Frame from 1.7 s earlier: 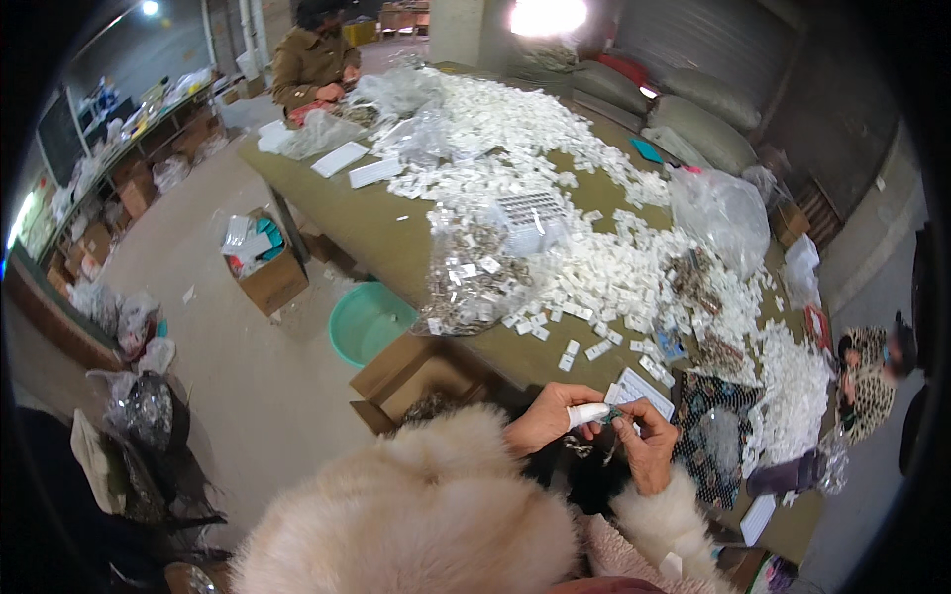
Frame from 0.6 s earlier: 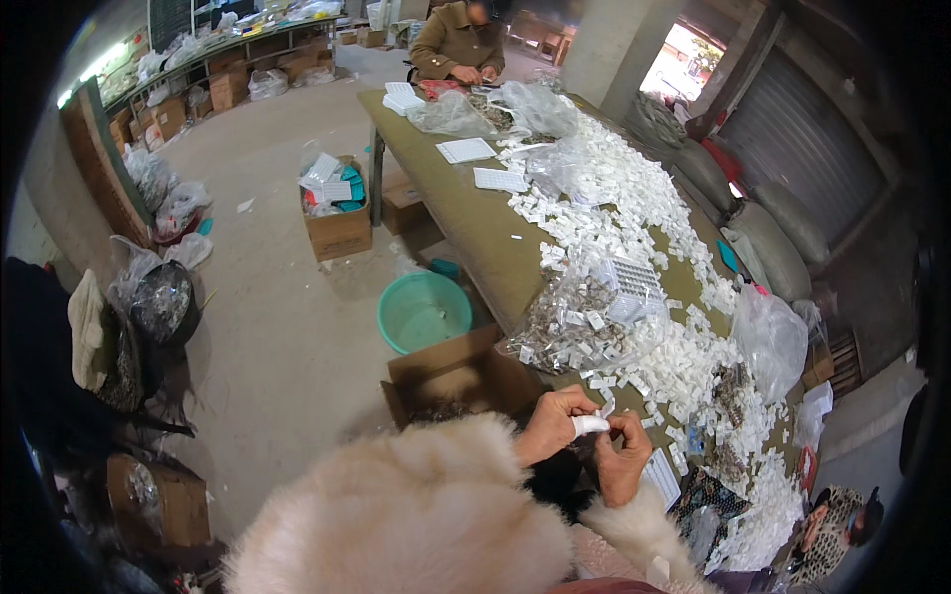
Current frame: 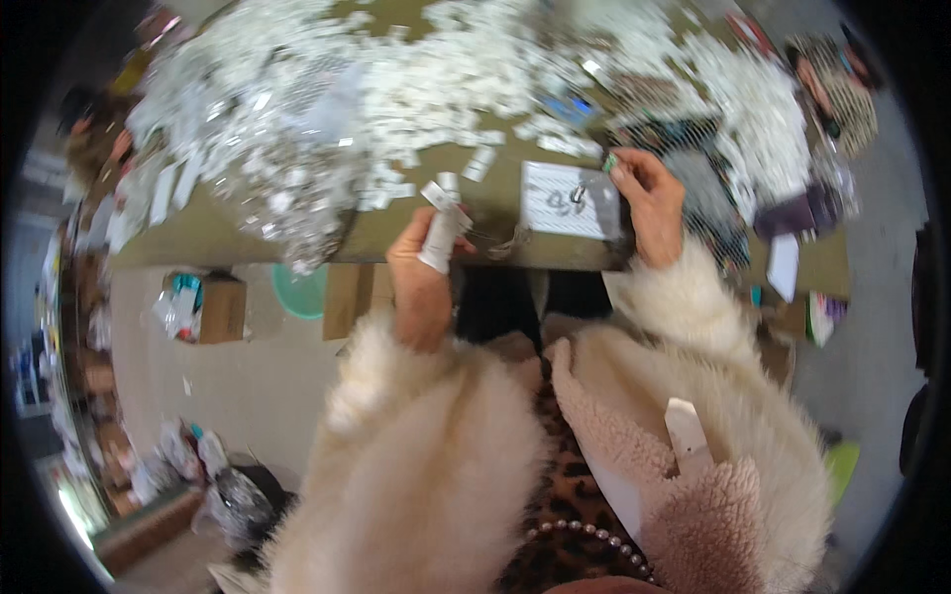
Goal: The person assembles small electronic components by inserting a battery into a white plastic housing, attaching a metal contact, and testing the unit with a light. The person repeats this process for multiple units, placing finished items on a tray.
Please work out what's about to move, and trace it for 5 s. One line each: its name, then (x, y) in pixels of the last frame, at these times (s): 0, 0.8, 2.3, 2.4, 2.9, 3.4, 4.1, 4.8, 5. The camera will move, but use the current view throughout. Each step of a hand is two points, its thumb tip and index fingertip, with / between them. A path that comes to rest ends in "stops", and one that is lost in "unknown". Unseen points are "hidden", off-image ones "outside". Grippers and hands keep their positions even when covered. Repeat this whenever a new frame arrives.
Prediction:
small white plastic card: (440, 195) (564, 203) (552, 251) (551, 252) (514, 207) (495, 204) (522, 206) (513, 198) (520, 198)
left hand: (445, 216)/(459, 210) (582, 220)/(582, 201) (550, 261)/(554, 285) (548, 261)/(557, 290) (523, 234)/(532, 231) (504, 223)/(514, 218) (523, 236)/(532, 236) (502, 215)/(498, 201) (510, 218)/(504, 203)
right hand: (615, 174)/(615, 159) (598, 224)/(594, 218) (556, 287)/(563, 266) (558, 283)/(566, 265) (549, 239)/(544, 220) (529, 197)/(527, 185) (531, 230)/(529, 221) (582, 117)/(598, 107) (563, 117)/(590, 96)

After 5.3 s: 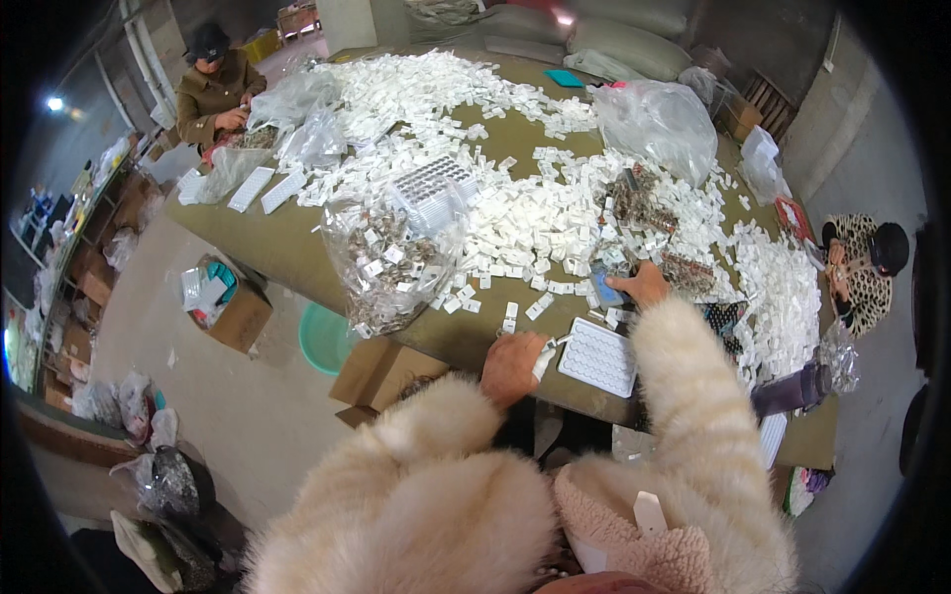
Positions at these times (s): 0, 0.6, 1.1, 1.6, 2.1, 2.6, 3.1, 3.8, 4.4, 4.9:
small white plastic card: (559, 342) (559, 338) (562, 339) (561, 339) (549, 317) (509, 297) (508, 302) (457, 280) (480, 296) (485, 299)
smartphone with blue back: (609, 282) (593, 283) (592, 267) (597, 275) (612, 267) (619, 268) (618, 266) (515, 346) (499, 357) (496, 352)
left hand: (545, 355)/(545, 342) (547, 350)/(545, 339) (545, 353)/(545, 342) (543, 354)/(546, 343) (537, 329)/(534, 319) (500, 310)/(495, 301) (497, 317)/(498, 306) (459, 300)/(455, 291) (477, 312)/(473, 302) (482, 316)/(475, 303)
right hand: (610, 284)/(638, 275) (592, 274)/(618, 264) (570, 289)/(613, 258) (589, 271)/(617, 256) (618, 301)/(630, 275) (605, 280)/(624, 271) (611, 272)/(628, 266) (546, 355)/(515, 311) (539, 362)/(494, 327) (538, 351)/(495, 324)

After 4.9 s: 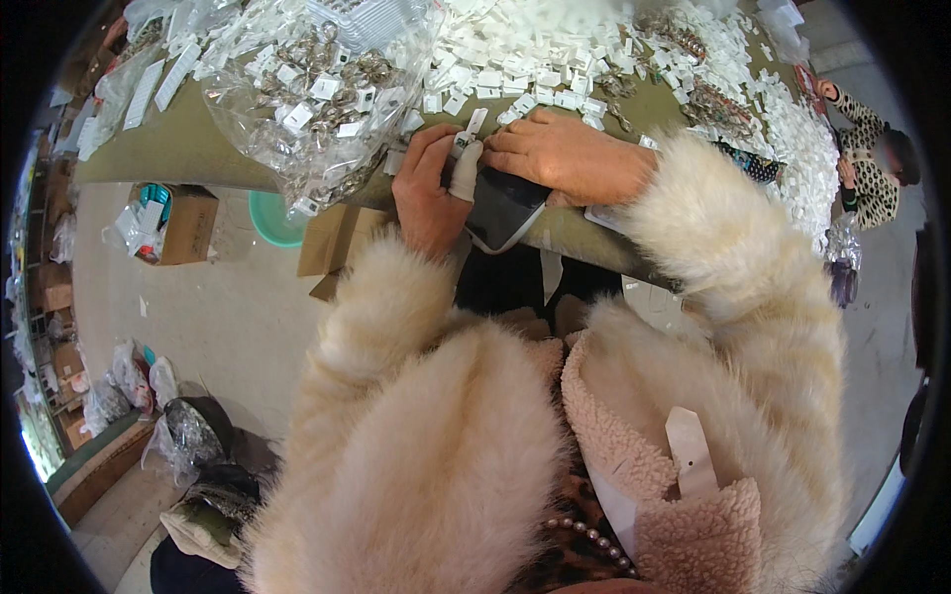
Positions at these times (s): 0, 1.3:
small white plastic card: (474, 125) (450, 121)
smartphone with blue back: (505, 203) (504, 160)
left hand: (471, 149)/(460, 133) (451, 150)/(440, 133)
right hand: (551, 190)/(490, 158) (541, 229)/(495, 199)

